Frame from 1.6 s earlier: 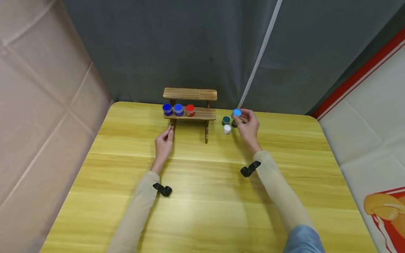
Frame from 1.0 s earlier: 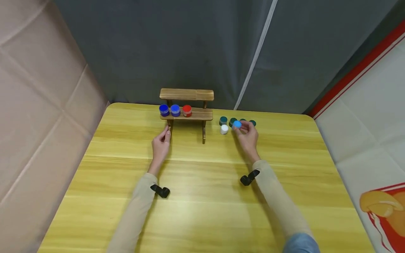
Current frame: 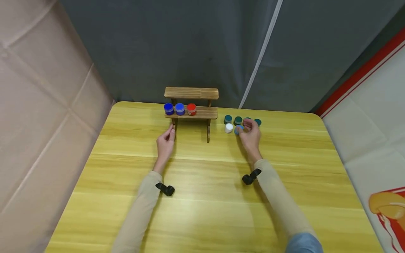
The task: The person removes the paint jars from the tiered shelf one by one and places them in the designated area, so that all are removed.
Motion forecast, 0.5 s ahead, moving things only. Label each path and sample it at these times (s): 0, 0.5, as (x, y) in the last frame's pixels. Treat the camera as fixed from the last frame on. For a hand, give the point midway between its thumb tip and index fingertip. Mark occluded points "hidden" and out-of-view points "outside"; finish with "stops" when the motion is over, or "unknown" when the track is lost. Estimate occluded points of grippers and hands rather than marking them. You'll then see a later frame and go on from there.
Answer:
right hand: (241, 123) (227, 108)

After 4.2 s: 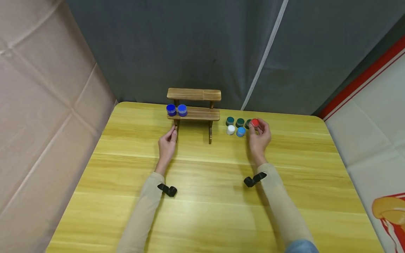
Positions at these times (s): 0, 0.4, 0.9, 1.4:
red paint jar: (254, 124) (253, 129) stops
right hand: (255, 122) (254, 127) (253, 130) (254, 124)

